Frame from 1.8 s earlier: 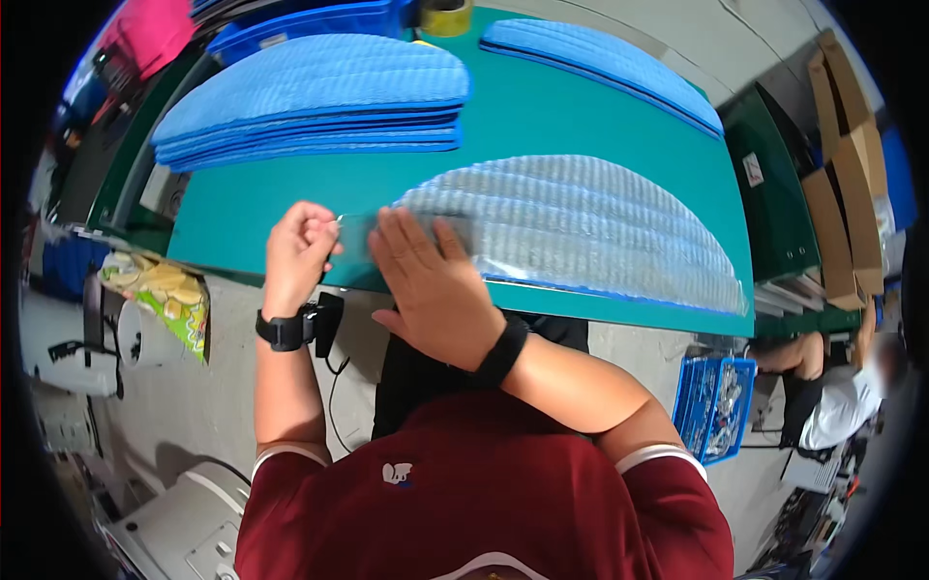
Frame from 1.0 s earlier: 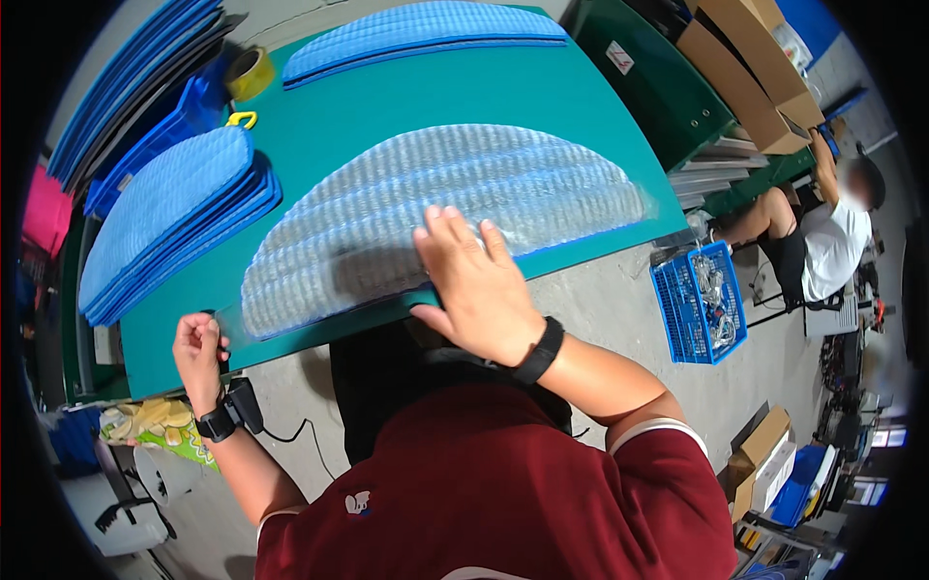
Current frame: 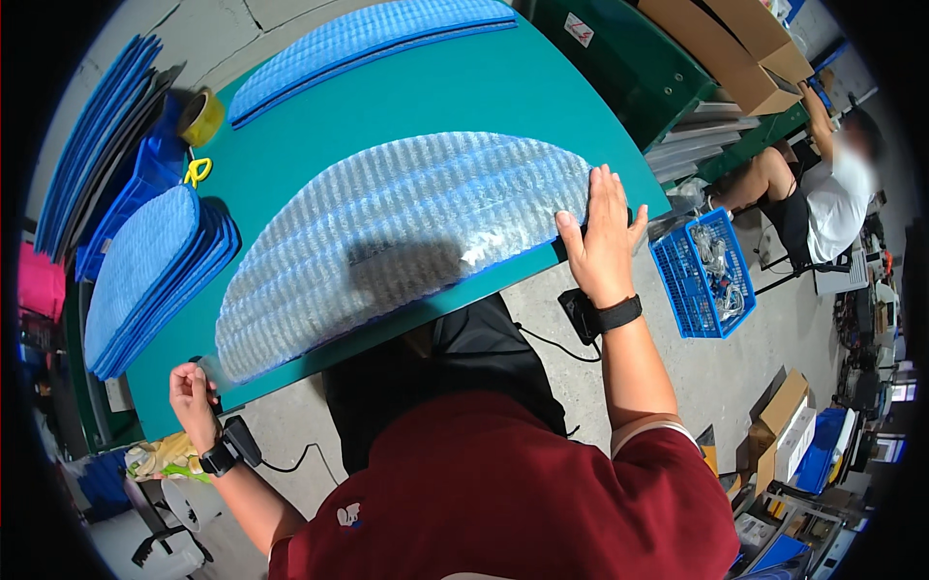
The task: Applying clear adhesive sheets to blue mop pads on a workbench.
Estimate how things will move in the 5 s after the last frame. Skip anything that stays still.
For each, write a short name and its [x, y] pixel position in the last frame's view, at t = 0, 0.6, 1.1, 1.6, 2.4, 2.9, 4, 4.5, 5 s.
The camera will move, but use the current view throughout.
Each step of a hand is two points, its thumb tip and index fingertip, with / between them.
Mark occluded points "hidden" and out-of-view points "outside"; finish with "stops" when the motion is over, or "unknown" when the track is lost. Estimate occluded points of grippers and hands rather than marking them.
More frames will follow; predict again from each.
clear adhesive strip: [421, 264] [384, 281] [324, 289] [400, 133] [390, 192] [397, 211] [358, 239] [378, 224] [389, 221]
left hand: [195, 366]/[196, 368] [205, 364]/[203, 363] [209, 359]/[214, 351] [182, 334]/[190, 339] [220, 296]/[213, 295] [220, 306]/[215, 306] [233, 307]/[230, 302] [232, 309]/[228, 306] [227, 312]/[221, 308]
right hand: [562, 215]/[600, 174] [627, 171]/[630, 174] [616, 111]/[625, 110] unknown

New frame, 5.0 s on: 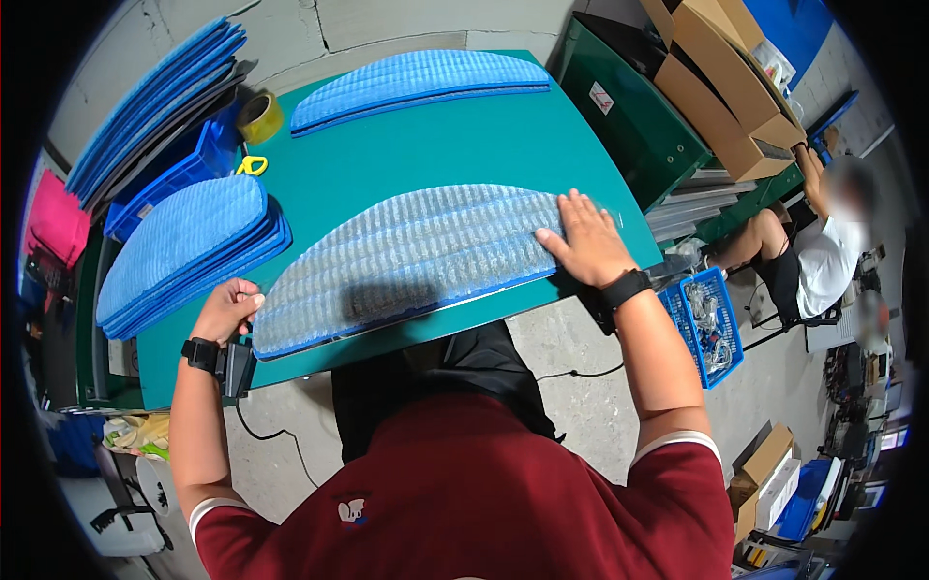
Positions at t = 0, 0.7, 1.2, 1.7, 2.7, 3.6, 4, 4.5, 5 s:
clear adhesive strip: [428, 244] [406, 248] [470, 45] [515, 7] [410, 204] [412, 200] [419, 201] [422, 201] [410, 207]
left hand: [262, 299]/[255, 294] [232, 248]/[224, 247] unknown
right hand: [539, 235]/[566, 198] [552, 234]/[577, 201] [552, 234]/[579, 198] [603, 194]/[600, 181] [588, 186]/[587, 171] [584, 180]/[584, 165] [580, 182]/[581, 168] [577, 189]/[584, 179] [539, 171]/[545, 131]

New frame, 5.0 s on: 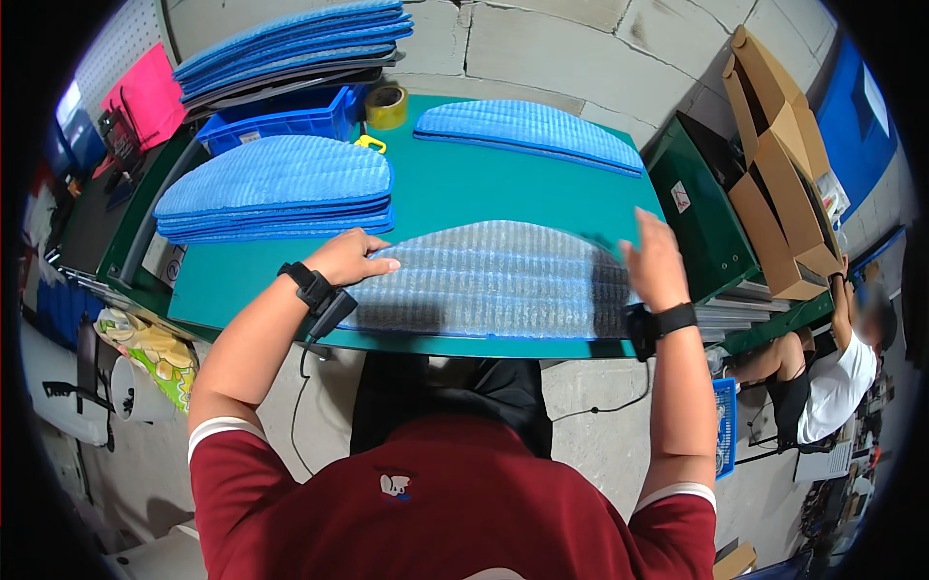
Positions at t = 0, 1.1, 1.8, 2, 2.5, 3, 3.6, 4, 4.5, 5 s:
clear adhesive strip: [508, 241] [510, 245] [517, 236] [537, 229] [482, 271] [497, 222] [559, 105] [545, 141] [537, 145] [530, 143]
left hand: [395, 269]/[385, 249] [386, 270]/[375, 257] [371, 182]/[379, 172] [404, 119]/[417, 107] [126, 261]/[143, 142] [192, 187]/[187, 144] [411, 66]/[388, 53] [427, 113]/[393, 103] [421, 122]/[396, 100] [422, 127]/[390, 94]
right hand: [624, 248]/[638, 215] [584, 273]/[606, 249] [526, 344]/[542, 297] [527, 344]/[542, 297] [651, 262]/[626, 246] [717, 259]/[706, 243] [696, 171]/[695, 165] [661, 169]/[661, 171] [645, 170]/[646, 173] [651, 182]/[657, 182]

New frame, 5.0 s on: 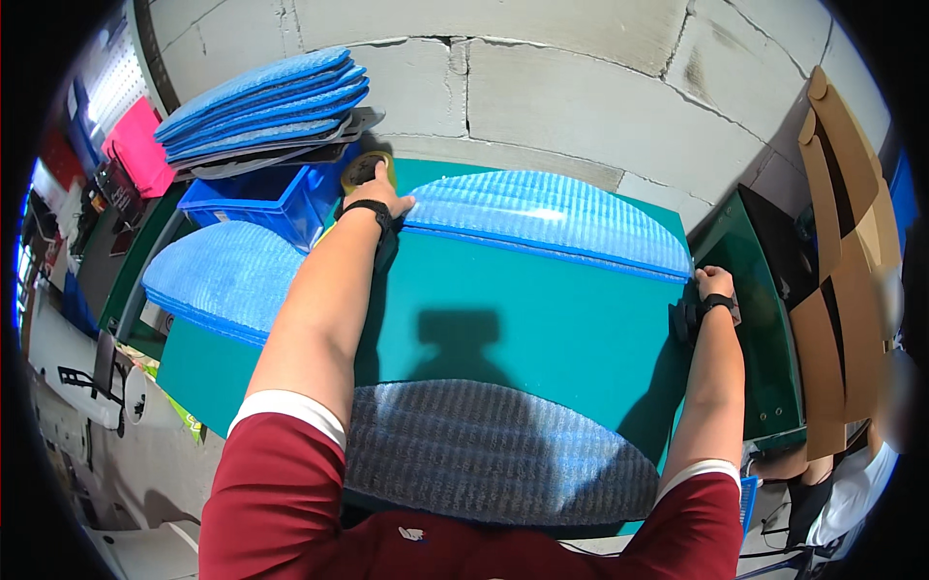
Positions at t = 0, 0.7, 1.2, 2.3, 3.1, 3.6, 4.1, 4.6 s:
clear adhesive strip: [549, 226] [521, 300] hidden hidden hidden hidden hidden hidden
gray-blue striped mop pad: [486, 452] [486, 452] [448, 437] [474, 424] [256, 534] [226, 440] [195, 363] [155, 293]
left hand: [413, 205]/[378, 160] [253, 240]/[266, 172] [248, 485]/[241, 462] [377, 481]/[353, 425] [384, 490]/[348, 417] [356, 452]/[332, 407] [252, 393]/[257, 368] [166, 364]/[157, 338]
right hand: [698, 271]/[706, 271] [780, 356]/[785, 337] [682, 462]/[696, 451] [658, 472]/[671, 490] [281, 478]/[340, 522] unknown

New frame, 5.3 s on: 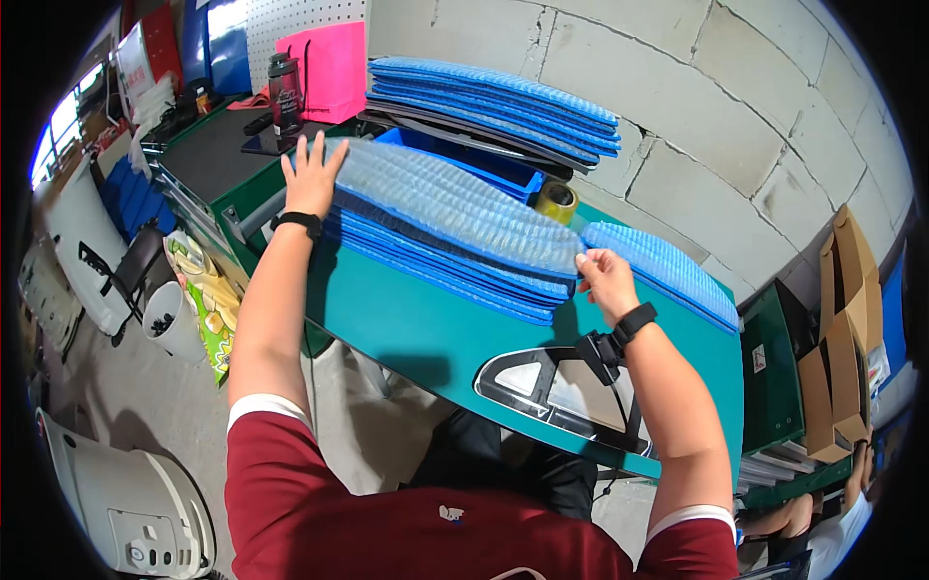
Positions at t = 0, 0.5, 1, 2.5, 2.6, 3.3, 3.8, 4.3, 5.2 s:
blue striped mop pad: [501, 81] [501, 81] [501, 81] [629, 239] [585, 314] [553, 341] [656, 375] [633, 396] [634, 397]
left hand: [319, 172]/[342, 144] [402, 259]/[437, 224] [498, 180]/[509, 145] [605, 268]/[660, 254] [587, 381]/[634, 360] [381, 243]/[385, 244] [501, 325]/[503, 311] [480, 355]/[476, 356] [479, 349]/[475, 349]
right hand: [577, 257]/[581, 258] [587, 282]/[601, 261] [694, 454]/[695, 437] [684, 461]/[682, 420] [685, 461]/[649, 404] [661, 448]/[645, 433] [767, 460]/[766, 453] [734, 460]/[736, 454] [722, 457]/[727, 453]

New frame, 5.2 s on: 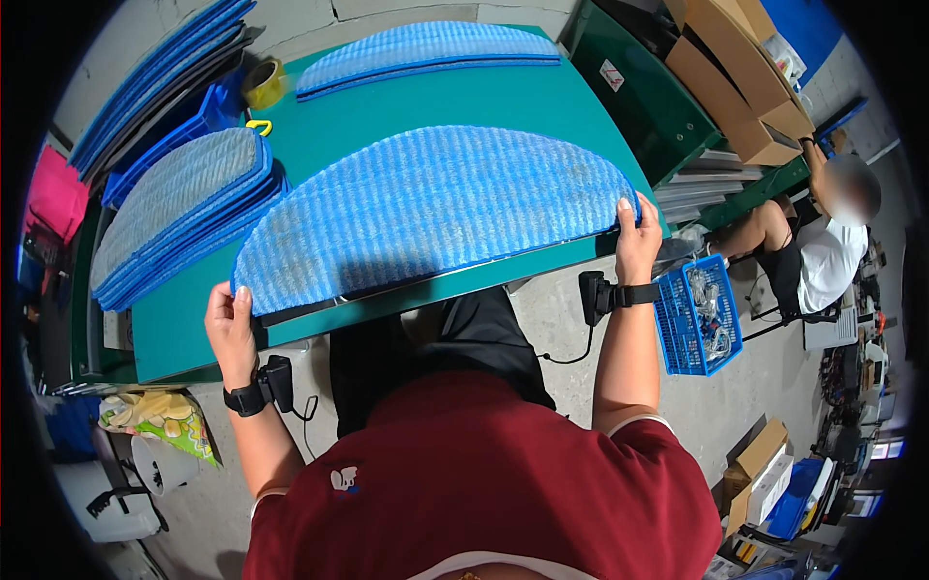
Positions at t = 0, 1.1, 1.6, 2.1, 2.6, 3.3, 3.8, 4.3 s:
blue striped mop pad: [433, 203] [411, 221] [424, 217] [416, 225] [418, 218] stops
left hand: [242, 288]/[245, 289] [260, 300]/[259, 294] [262, 303]/[249, 285] [227, 306]/[219, 287] [362, 282]/[350, 223] [382, 298]/[360, 237] [384, 307]/[360, 249] [384, 310]/[359, 270]
right hand: [622, 203]/[627, 195] [623, 204]/[631, 201] [624, 204]/[629, 196] [629, 205]/[630, 189] [549, 196]/[558, 163] [586, 203]/[597, 164] outside [555, 63]/[563, 68]

